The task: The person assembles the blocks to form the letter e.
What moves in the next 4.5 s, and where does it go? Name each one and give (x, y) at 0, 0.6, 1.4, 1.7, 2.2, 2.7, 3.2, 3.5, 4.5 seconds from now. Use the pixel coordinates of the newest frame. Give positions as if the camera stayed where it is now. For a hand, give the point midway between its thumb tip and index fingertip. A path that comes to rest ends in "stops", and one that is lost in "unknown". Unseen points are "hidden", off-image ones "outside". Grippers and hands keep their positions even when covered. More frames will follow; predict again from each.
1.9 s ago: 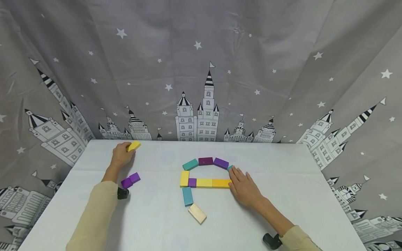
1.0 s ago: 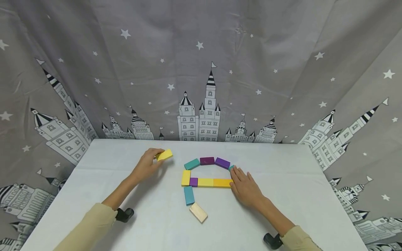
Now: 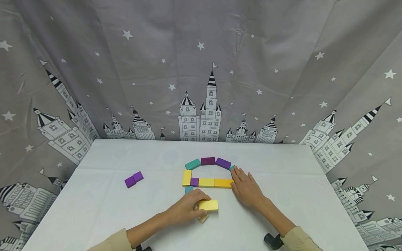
yellow rectangular block: (209, 205) (218, 218) (218, 220) stops
left hand: (201, 205) (211, 217) (206, 220) (205, 220) (205, 221) (205, 221) (204, 221) (200, 215) (123, 181)

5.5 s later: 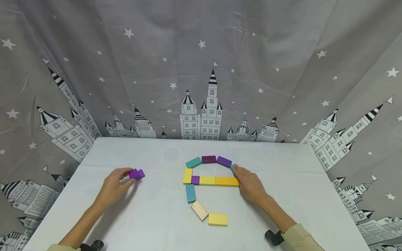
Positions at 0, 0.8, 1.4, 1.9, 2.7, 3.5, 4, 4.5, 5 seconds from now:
small purple square block: (133, 174) (183, 184) (220, 209) (230, 215) (233, 218) stops
left hand: (127, 175) (177, 185) (212, 209) (222, 214) (225, 218) (224, 221) stops

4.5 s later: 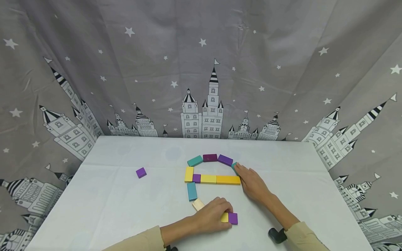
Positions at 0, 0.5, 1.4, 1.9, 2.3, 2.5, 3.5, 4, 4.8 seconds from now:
small purple square block: (141, 172) (141, 172) (141, 172) (141, 172) (141, 172) (141, 172) (141, 173) (158, 172) (209, 193)
left hand: (224, 219) (223, 219) (222, 220) (220, 211) (188, 180) (171, 170) (134, 173) (150, 173) (200, 195)

